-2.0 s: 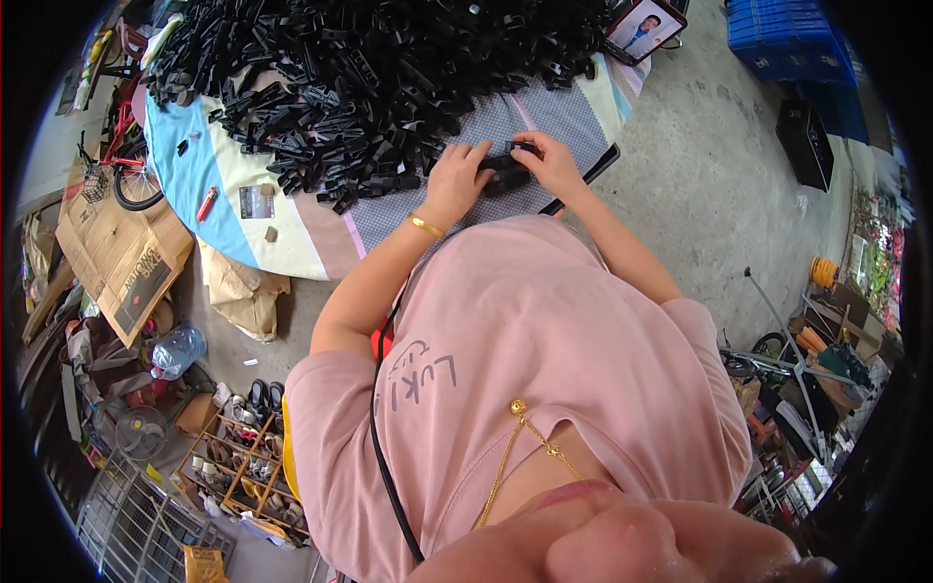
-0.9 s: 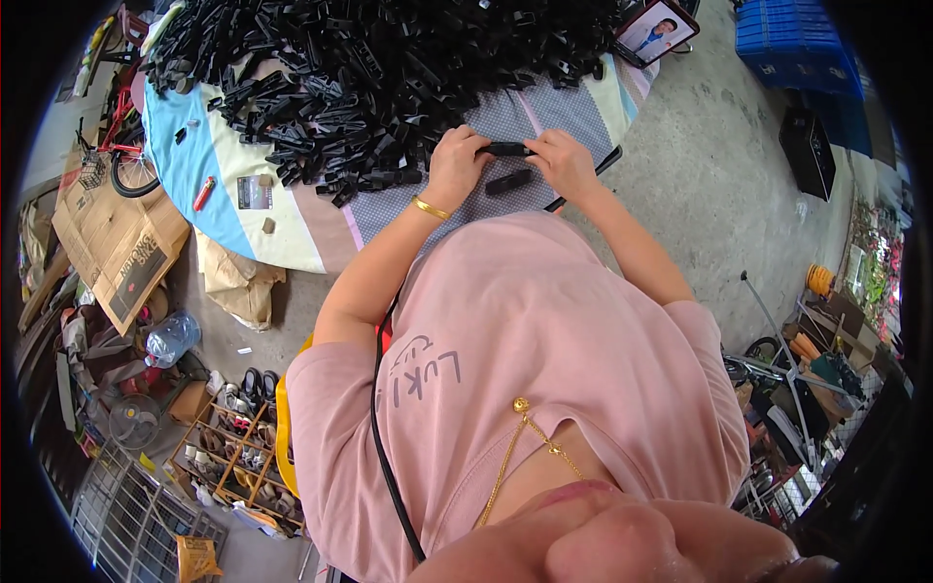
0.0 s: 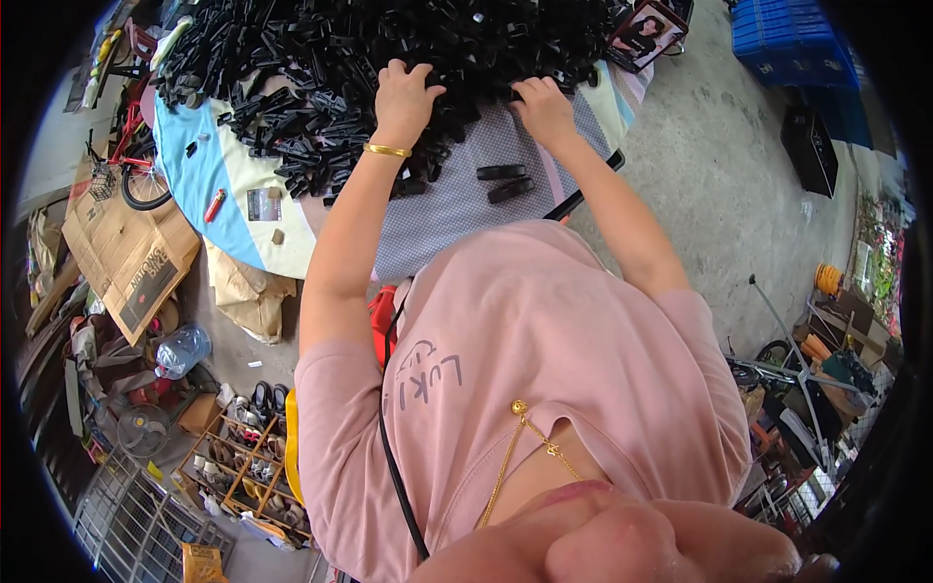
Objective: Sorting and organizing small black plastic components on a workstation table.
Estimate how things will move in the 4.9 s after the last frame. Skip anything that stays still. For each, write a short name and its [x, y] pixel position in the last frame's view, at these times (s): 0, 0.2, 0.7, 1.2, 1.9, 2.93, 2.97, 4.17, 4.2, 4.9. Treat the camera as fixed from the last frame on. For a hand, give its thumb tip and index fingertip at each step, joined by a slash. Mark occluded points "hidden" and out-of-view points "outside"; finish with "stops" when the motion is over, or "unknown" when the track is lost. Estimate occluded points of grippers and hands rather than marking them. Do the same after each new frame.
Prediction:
long black plastic clip: hidden [431, 84] [497, 153] [493, 153] [497, 154] [506, 175] stops
long black plastic clip: hidden hidden hidden hidden hidden [461, 118] [462, 127] [503, 145] stops
small black plastic insert: [513, 95] [521, 109] [539, 147] [521, 149] hidden hidden hidden hidden hidden hidden
small black plastic insert: hidden hidden hidden hidden hidden [519, 131] [518, 133] [528, 154] [530, 152] hidden
left hand: [439, 87]/[428, 64] [425, 95]/[424, 77] [478, 142]/[482, 155] [477, 159]/[476, 145] [488, 161]/[486, 151] [432, 119]/[428, 114] [448, 131]/[447, 125] [503, 142]/[500, 118] [502, 140]/[499, 116] [491, 153]/[491, 139]
right hand: [513, 103]/[513, 85] [517, 117]/[521, 100] [532, 132]/[528, 134] [517, 157]/[517, 142] [510, 162]/[505, 148] [518, 134]/[519, 120] [519, 137]/[520, 123] [524, 164]/[525, 153] [527, 161]/[529, 150] [513, 153]/[508, 139]

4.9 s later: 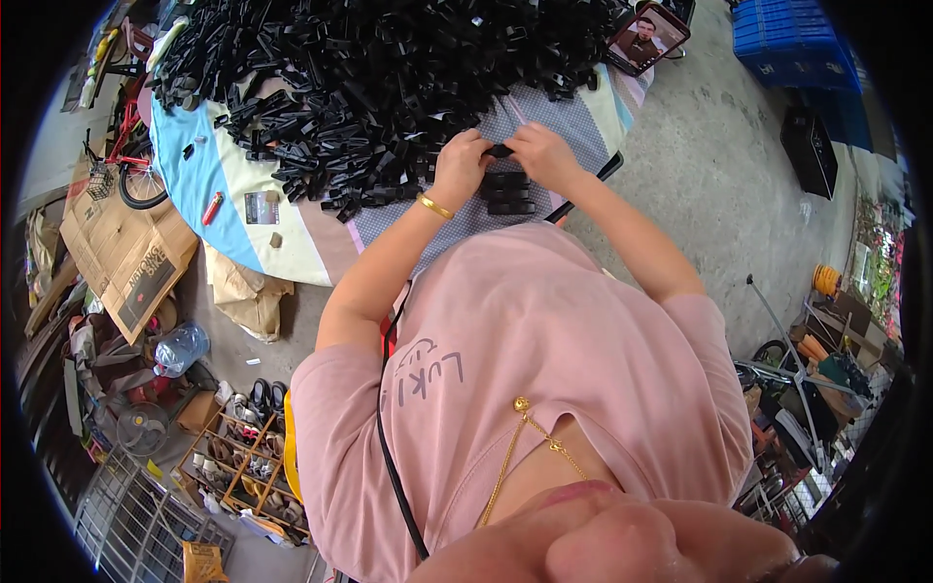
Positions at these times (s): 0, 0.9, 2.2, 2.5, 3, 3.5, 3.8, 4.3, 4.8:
long black plastic clip: [497, 150] [506, 180] stops
long black plastic clip: hidden [377, 70] [512, 137] [509, 140] [513, 164] stops
long black plastic clip: hidden hidden hidden hidden hidden hidden [362, 84] [489, 144] [491, 144]
small black plastic insert: hidden [559, 103] [530, 137] hidden hidden hidden hidden hidden hidden
small black plastic insert: hidden hidden [554, 95] [554, 95] [550, 92] [548, 106] [521, 134] [523, 143] hidden
left hand: [490, 159]/[490, 145] [392, 74]/[368, 64] [502, 139]/[504, 124] [492, 147]/[497, 135] [496, 175]/[501, 163] [366, 98]/[340, 99] [375, 78]/[361, 77] [480, 149]/[477, 137] [477, 148]/[475, 136]
right hand: [512, 159]/[507, 145] [556, 108]/[560, 92] [527, 148]/[528, 131] [530, 150]/[528, 135] [546, 101]/[556, 92] [546, 109]/[553, 92] [515, 140]/[512, 127] [518, 148]/[521, 135] [502, 153]/[500, 137]

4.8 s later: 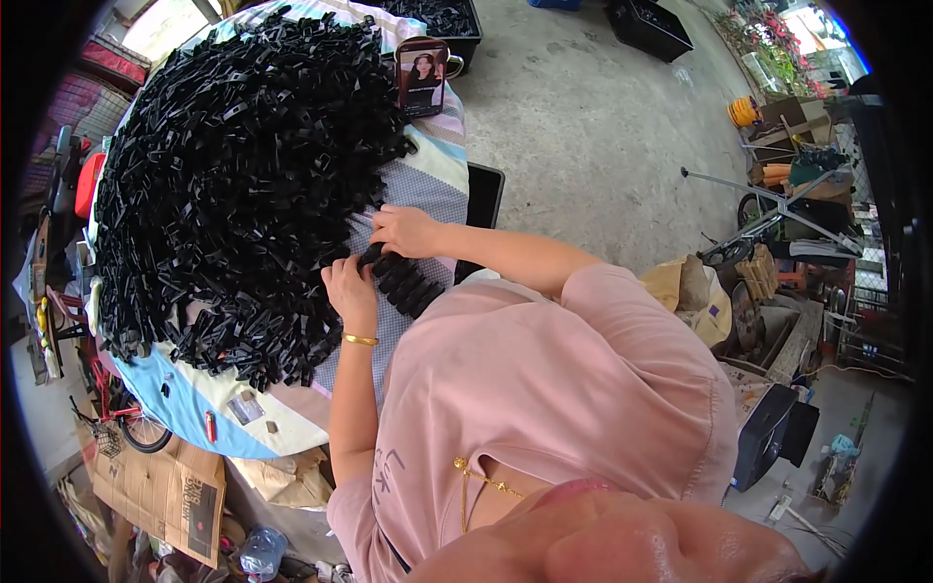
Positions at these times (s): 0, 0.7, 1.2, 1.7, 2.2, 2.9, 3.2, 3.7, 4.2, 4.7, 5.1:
long black plastic clip: hidden hidden hidden hidden hidden [301, 254] [345, 248] [376, 240] [371, 246] stops
small black plastic insert: hidden hidden hidden hidden [380, 190] [403, 223] [385, 225] [394, 212] [387, 231] hidden hidden
left hand: [363, 266]/[356, 257] [365, 267]/[358, 262] [365, 266]/[361, 260] [278, 282]/[271, 282] [290, 255]/[274, 258] [291, 249]/[291, 243] [336, 239]/[336, 228] [371, 232]/[373, 220] [368, 259]/[366, 253] [367, 257]/[366, 251] [341, 261]/[337, 252]
right hand: [384, 255]/[374, 244] [389, 246]/[384, 240] [377, 261]/[376, 252] [385, 198]/[383, 182] [380, 198]/[374, 178] [407, 215]/[403, 212] [388, 233]/[378, 218] [399, 222]/[389, 209] [399, 233]/[384, 227] [386, 241]/[377, 236] [393, 205]/[385, 192]

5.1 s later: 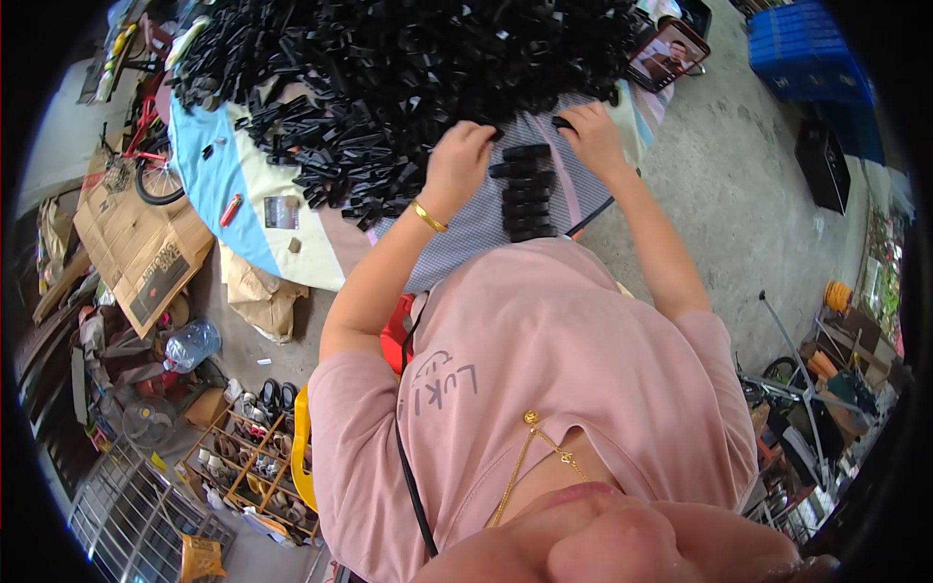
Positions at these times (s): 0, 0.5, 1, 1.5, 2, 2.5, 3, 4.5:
long black plastic clip: hidden hidden [377, 93] [538, 138] [564, 139] [559, 137] [555, 132] hidden
small black plastic insert: [561, 122] [571, 122] [583, 119] stops
small black plastic insert: hidden hidden [593, 106] [559, 146] [591, 149] [578, 145] hidden hidden
left hand: [486, 143]/[489, 133] [385, 74]/[362, 77] [377, 108]/[367, 111] [530, 137]/[541, 118] [550, 134]/[555, 127] [544, 131]/[548, 124] [540, 132]/[545, 122] [592, 223]/[618, 205]
right hand: [562, 131]/[563, 115] [568, 124]/[569, 108] [587, 114]/[588, 94] [546, 151]/[547, 139] [594, 153]/[591, 145] [575, 151]/[575, 137] [561, 144]/[567, 132] [615, 182]/[601, 183]

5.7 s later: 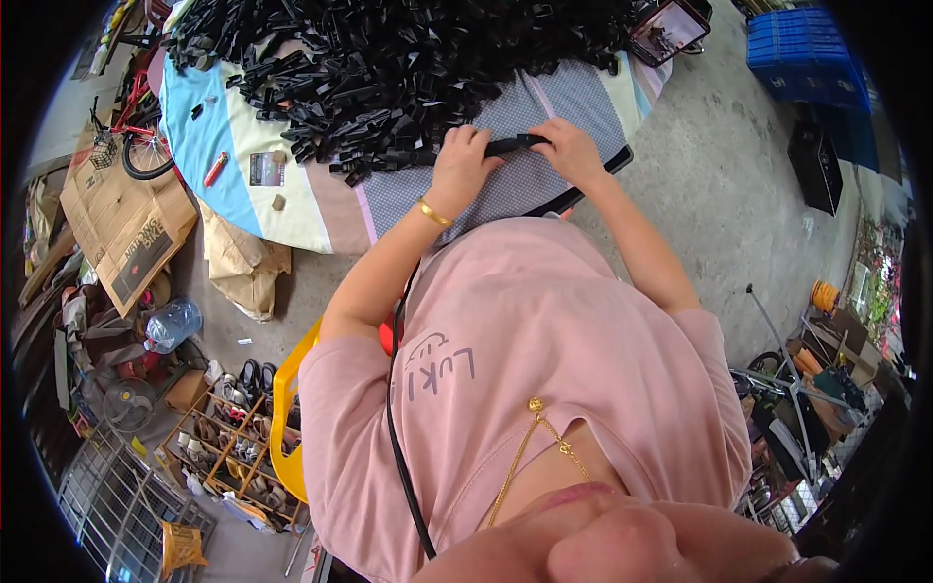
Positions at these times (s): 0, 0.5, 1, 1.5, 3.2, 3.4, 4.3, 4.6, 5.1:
long black plastic clip: [501, 146] [500, 146] [495, 144] [491, 142] [491, 166] stops
long black plastic clip: hidden hidden hidden hidden [480, 136] [485, 138] [482, 134] [493, 149] [493, 149]
long black plastic clip: hidden hidden hidden hidden hidden hidden hidden [394, 125] [439, 130]
left hand: [498, 158]/[494, 141] [483, 158]/[482, 149] [485, 160]/[484, 149] [485, 161]/[486, 150] [479, 145]/[484, 129] [484, 146]/[488, 131] [482, 151]/[482, 137] [405, 135]/[397, 125] [481, 137]/[485, 131]
right hand: [535, 146]/[534, 128] [530, 153]/[528, 138] [526, 151]/[519, 137] [511, 156]/[508, 145] [527, 133]/[525, 119] [529, 133]/[526, 118] [511, 147]/[505, 134] [482, 128]/[483, 109] [498, 120]/[494, 105]

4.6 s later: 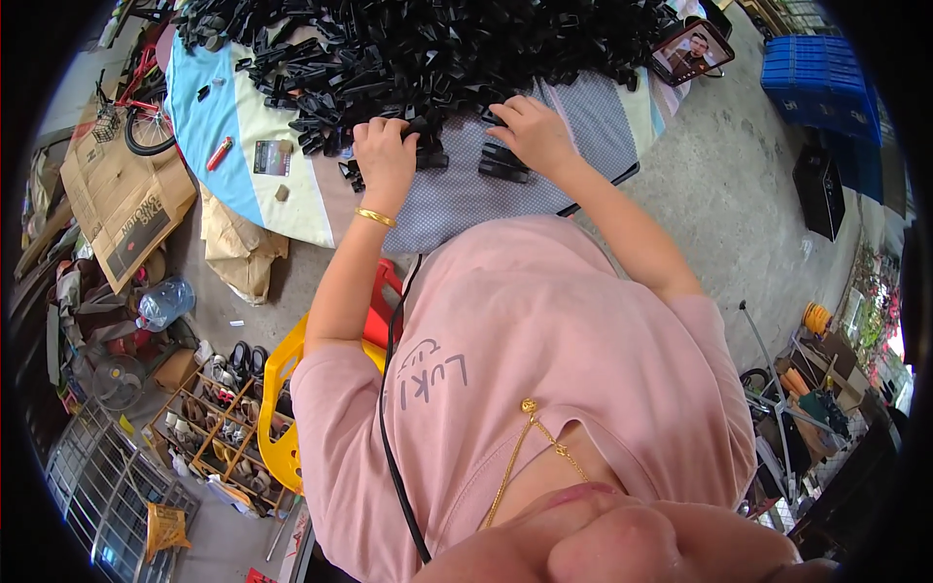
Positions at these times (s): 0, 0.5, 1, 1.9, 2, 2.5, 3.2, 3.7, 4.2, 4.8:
long black plastic clip: [413, 137] [461, 144] [507, 153] [517, 183] stops
long black plastic clip: hidden hidden [417, 162] [430, 160] [431, 160] [514, 146] [518, 150] [518, 149] [513, 167] [513, 167]
long black plastic clip: hidden hidden hidden hidden hidden hidden hidden hidden [393, 144] [496, 148]
small black plastic insert: [493, 117] [503, 117] [529, 153] hidden hidden hidden hidden hidden hidden hidden
small black plastic insert: hidden hidden [506, 117] [503, 119] [500, 120] [542, 147] [538, 151] hidden hidden hidden
left hand: [414, 135]/[406, 124] [490, 142]/[495, 136] [498, 157]/[501, 142] [429, 169]/[429, 148] [423, 172]/[423, 153] [504, 154]/[509, 143] [504, 157]/[508, 145] [506, 157]/[507, 146] [399, 150]/[394, 129] [491, 154]/[490, 139]
right hand: [493, 133]/[494, 115] [508, 126]/[506, 110] [536, 158]/[531, 144] [511, 133]/[509, 118] [505, 134]/[501, 120] [537, 158]/[534, 142] [540, 157]/[539, 141] [530, 159]/[531, 146] [503, 138]/[503, 120] [515, 127]/[519, 109]

